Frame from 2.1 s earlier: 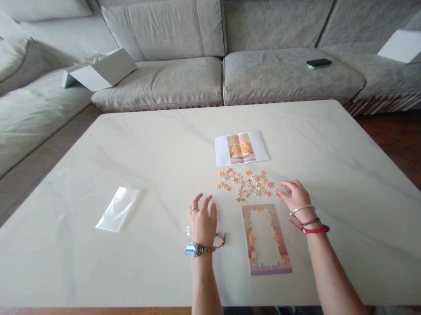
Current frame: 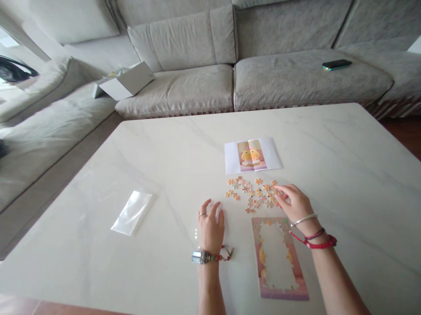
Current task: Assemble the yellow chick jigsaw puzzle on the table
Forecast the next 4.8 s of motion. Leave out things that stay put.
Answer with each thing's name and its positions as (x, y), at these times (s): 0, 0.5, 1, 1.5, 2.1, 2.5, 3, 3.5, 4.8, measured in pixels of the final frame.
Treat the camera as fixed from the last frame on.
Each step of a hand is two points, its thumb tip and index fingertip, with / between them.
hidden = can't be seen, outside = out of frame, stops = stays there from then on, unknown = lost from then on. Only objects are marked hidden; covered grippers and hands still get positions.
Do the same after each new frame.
left hand: (221, 212)/(221, 204) (218, 212)/(219, 204) (220, 211)/(220, 203) (225, 211)/(224, 201) (231, 214)/(231, 205) (226, 214)/(227, 204) (225, 214)/(225, 205) (226, 213)/(227, 204) (224, 210)/(225, 201)
right hand: (279, 196)/(274, 189) (281, 189)/(278, 181) (281, 190)/(279, 183) (281, 204)/(277, 195) (281, 208)/(276, 199) (285, 209)/(279, 200) (291, 209)/(286, 200) (295, 208)/(290, 202) (295, 208)/(290, 201)

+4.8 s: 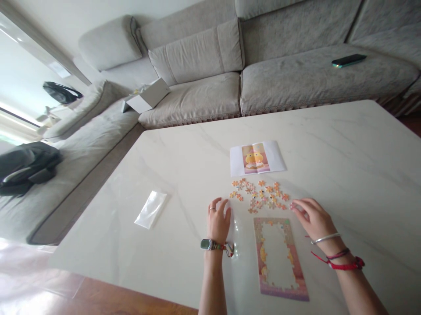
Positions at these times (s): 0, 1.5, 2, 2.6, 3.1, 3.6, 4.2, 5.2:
orange jigsaw piece: (286, 197) (292, 268) (293, 274) (291, 275) (293, 278) (294, 279) (296, 278) (291, 281)
left hand: (229, 209)/(229, 200) (288, 272)/(290, 273) (287, 277)/(288, 277) (288, 279)/(288, 280) (288, 281)/(288, 283) (290, 281)/(288, 278) (289, 281)/(289, 281) (232, 221)/(231, 218)
right hand: (297, 208)/(293, 202) (303, 284)/(296, 274) (301, 281)/(300, 283) (301, 278)/(299, 282) (300, 280)/(299, 283) (300, 278)/(299, 280) (302, 279)/(301, 281) (320, 221)/(319, 220)

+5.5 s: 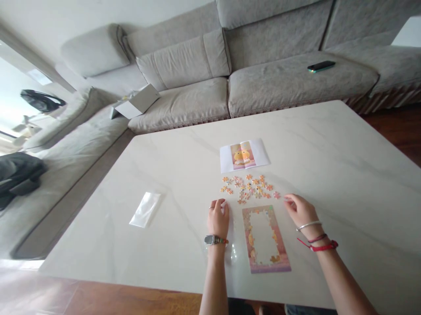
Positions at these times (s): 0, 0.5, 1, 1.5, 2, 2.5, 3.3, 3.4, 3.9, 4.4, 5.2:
pale pink and orange jigsaw piece: (239, 184) (239, 184) (239, 182) (260, 222) (268, 249) (261, 255) (259, 257) (260, 257) (260, 257) (258, 250) (268, 258)
left hand: (226, 205)/(226, 202) (227, 201)/(227, 195) (238, 184)/(237, 183) (258, 222)/(257, 219) (268, 256)/(267, 250) (241, 240)/(241, 236) (250, 254)/(252, 250) (250, 253)/(251, 250) (250, 254)/(251, 250) (254, 248)/(255, 246) (253, 253)/(255, 249)
right hand: (288, 203)/(284, 199) (285, 201)/(283, 197) (286, 201)/(283, 198) (280, 218)/(274, 211) (271, 258)/(270, 254) (263, 257)/(265, 258) (264, 258)/(267, 261) (264, 258)/(267, 260) (263, 258)/(266, 258) (265, 254)/(259, 250) (272, 256)/(268, 256)

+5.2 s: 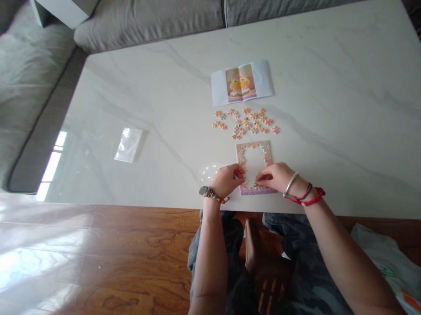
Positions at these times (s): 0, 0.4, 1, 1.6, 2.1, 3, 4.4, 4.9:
left hand: (242, 181)/(244, 178) (242, 181)/(244, 178) (251, 179)/(253, 179) (252, 180)/(252, 175) (251, 185)/(250, 179) (256, 185)/(251, 177) (224, 156)/(213, 134) (227, 141)/(221, 126)

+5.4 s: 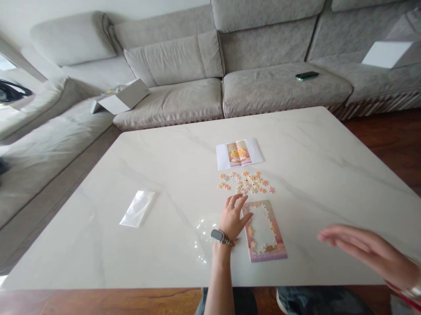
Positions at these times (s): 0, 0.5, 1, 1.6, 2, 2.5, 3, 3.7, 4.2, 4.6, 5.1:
cream and peach jigsaw piece: (239, 196) (239, 196) (239, 196) (239, 196) (239, 196) (239, 196) (239, 196) (265, 243) (260, 246) (261, 248) (262, 249)
left hand: (250, 214)/(249, 198) (240, 209)/(240, 196) (237, 203)/(237, 194) (235, 201)/(236, 194) (232, 203)/(235, 196) (235, 201)/(237, 197) (237, 199)/(237, 199) (262, 245)/(260, 246) (256, 247)/(253, 245) stops
right hand: (319, 231)/(308, 224) (271, 206)/(271, 187) (275, 201)/(274, 184) (278, 195)/(274, 187) (279, 197)/(274, 190) (279, 197)/(274, 190) (280, 198)/(273, 190) (268, 244)/(265, 243) (266, 246)/(263, 249) (264, 247)/(262, 249) (265, 249)/(265, 252)

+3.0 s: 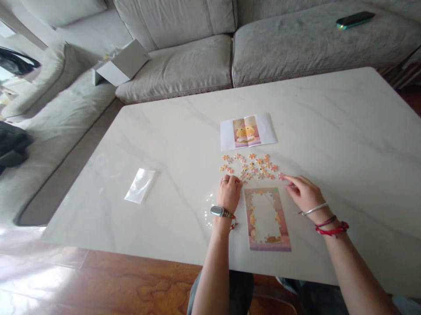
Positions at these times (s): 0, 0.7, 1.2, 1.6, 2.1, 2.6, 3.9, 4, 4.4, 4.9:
cream and peach jigsaw piece: (242, 181) (266, 236) (259, 237) (260, 239) (261, 240) (260, 240) (263, 242) (262, 242) stops
left hand: (239, 184)/(240, 183) (262, 236)/(260, 237) (255, 236)/(252, 233) (257, 239)/(252, 233) stops
right hand: (289, 187)/(282, 178) (269, 235)/(265, 234) (267, 236)/(262, 239) (265, 237)/(262, 238) (265, 239)/(264, 241) (263, 240)/(263, 241) (265, 242)/(266, 242) (265, 241)/(264, 240) (265, 241)/(263, 240) (265, 237)/(263, 242)

